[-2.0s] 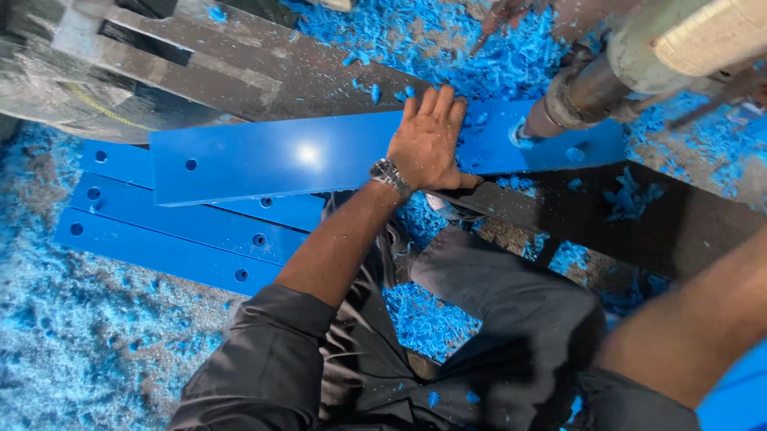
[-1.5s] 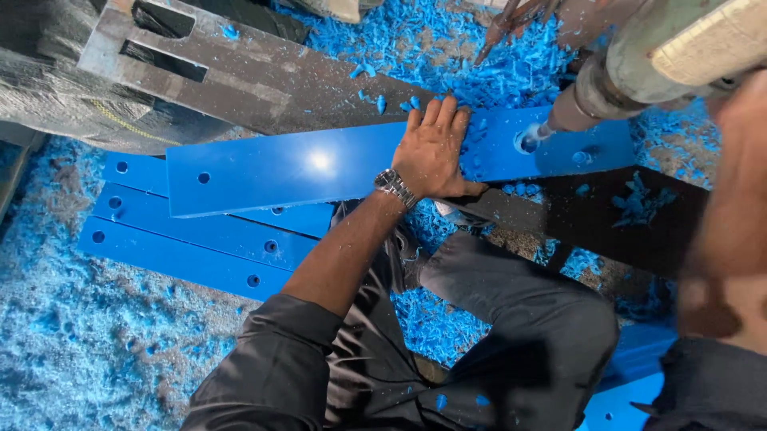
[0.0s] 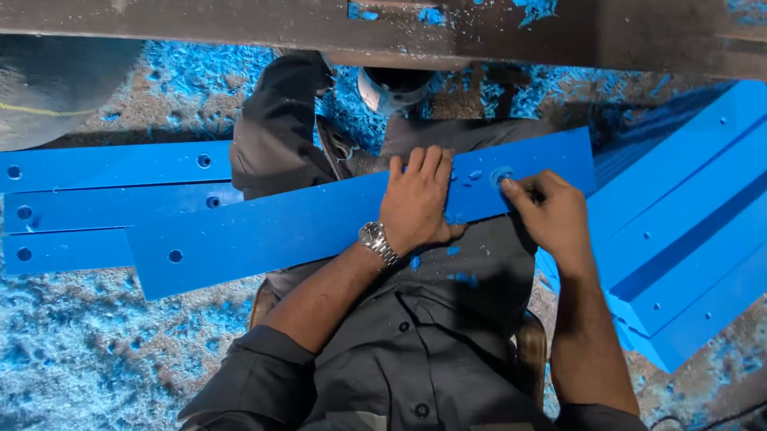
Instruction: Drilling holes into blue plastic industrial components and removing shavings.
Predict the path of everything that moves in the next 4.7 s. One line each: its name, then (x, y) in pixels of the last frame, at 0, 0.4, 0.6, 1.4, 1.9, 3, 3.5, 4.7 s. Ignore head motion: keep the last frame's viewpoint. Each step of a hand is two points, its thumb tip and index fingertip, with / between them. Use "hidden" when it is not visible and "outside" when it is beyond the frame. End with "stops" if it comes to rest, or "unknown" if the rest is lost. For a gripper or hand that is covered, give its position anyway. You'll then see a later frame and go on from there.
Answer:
right hand: (504, 185)/(519, 185) (490, 188)/(503, 190) (493, 198)/(501, 194) (549, 202)/(564, 198) (515, 212)/(496, 192) (516, 195)/(502, 175) (519, 207)/(503, 193) (497, 194)/(501, 178)

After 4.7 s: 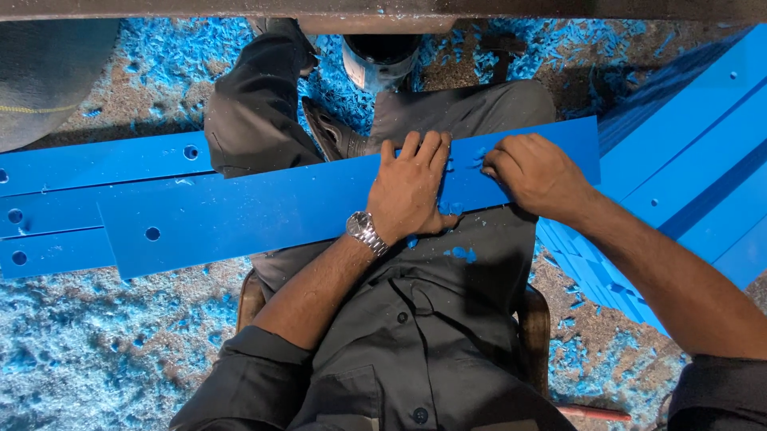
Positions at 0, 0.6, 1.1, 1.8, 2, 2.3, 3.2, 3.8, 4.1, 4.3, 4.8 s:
long blue plastic plate with holes: (354, 198) (357, 196) (357, 195) (359, 197) (358, 198) (358, 200) (369, 212) (362, 221) stops
left hand: (450, 220)/(446, 131) (455, 223)/(450, 134) (454, 220)/(450, 133) (455, 224)/(450, 133) (453, 224)/(449, 134) (452, 223)/(449, 135) (493, 201)/(493, 171) (311, 72)/(299, 47) (319, 2)/outside outside (528, 55)/(530, 13)
right hand: (487, 177)/(491, 160) (509, 200)/(510, 181) (531, 150)/(538, 141) (519, 183)/(537, 148) (508, 165)/(517, 151) (458, 197)/(462, 189) (543, 154)/(555, 138) outside outside outside outside

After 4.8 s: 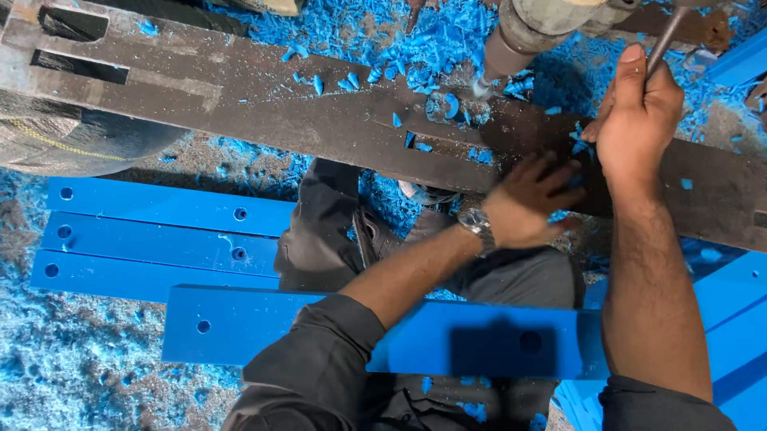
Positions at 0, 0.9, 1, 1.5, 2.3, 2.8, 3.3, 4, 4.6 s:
drill press feed lever: (659, 50) (646, 49) (642, 52) (652, 48) (647, 52) (649, 51) (633, 52) (651, 60) (643, 41)
left hand: (576, 231)/(584, 195) (548, 220)/(565, 182) (546, 229)/(549, 194) (414, 82)/(417, 59) (437, 67)/(435, 56) (446, 68)/(446, 58) (465, 63)/(474, 49) (401, 147)/(417, 118) (567, 119)/(532, 62)
right hand: (638, 55)/(614, 97) (629, 57)/(608, 95) (625, 58)/(603, 97) (632, 55)/(612, 96) (632, 61)/(608, 101) (631, 59)/(608, 99) (617, 57)/(594, 99) (630, 63)/(607, 102) (620, 62)/(606, 103)

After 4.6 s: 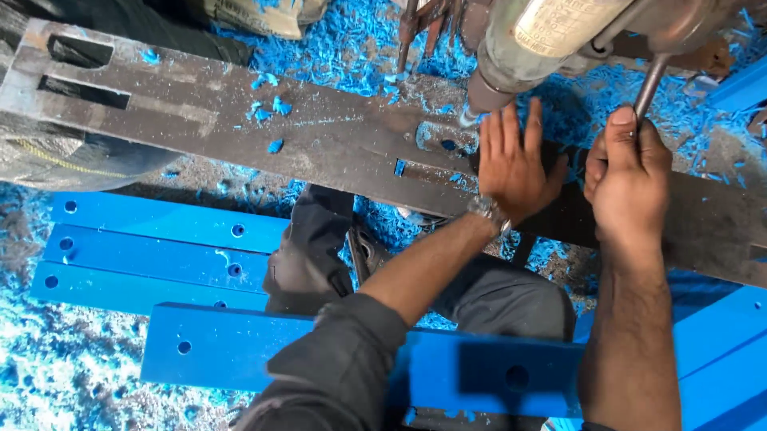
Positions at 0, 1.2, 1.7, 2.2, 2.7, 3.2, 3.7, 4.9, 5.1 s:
long blue plastic plate with holes: (386, 365) (386, 365) (386, 365) (386, 365) (386, 365) (314, 336) (460, 345) (354, 305) (346, 304)
drill press feed lever: (645, 96) (653, 107) (661, 109) (647, 110) (620, 122) (597, 132) stops
left hand: (566, 157)/(531, 99) (443, 135)/(462, 103) (292, 104)/(265, 53) (296, 46)/(286, 45) (80, 335)/(81, 322) (226, 393)/(214, 366) outside (444, 207)/(431, 197) (461, 193)/(444, 182)
right hand: (621, 111)/(606, 150) (629, 122)/(618, 158) (637, 125)/(624, 163) (625, 126)/(612, 162) (455, 292)/(460, 287) (321, 376)/(362, 343) outside (452, 337)/(435, 323) (451, 335)/(435, 324)

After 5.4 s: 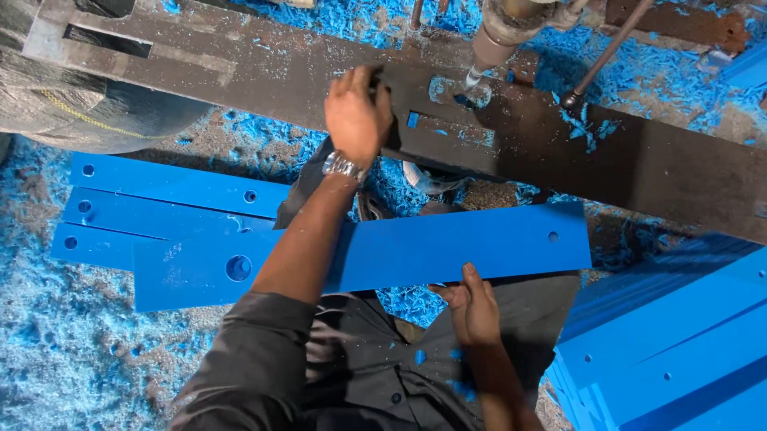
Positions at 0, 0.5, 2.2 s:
long blue plastic plate with holes: (369, 254) (371, 255) (330, 216)
left hand: (396, 90)/(393, 81) (449, 126)/(433, 116) (365, 247)/(392, 184)
right hand: (471, 265)/(452, 258) (469, 262)/(453, 254) (624, 11)/(619, 32)

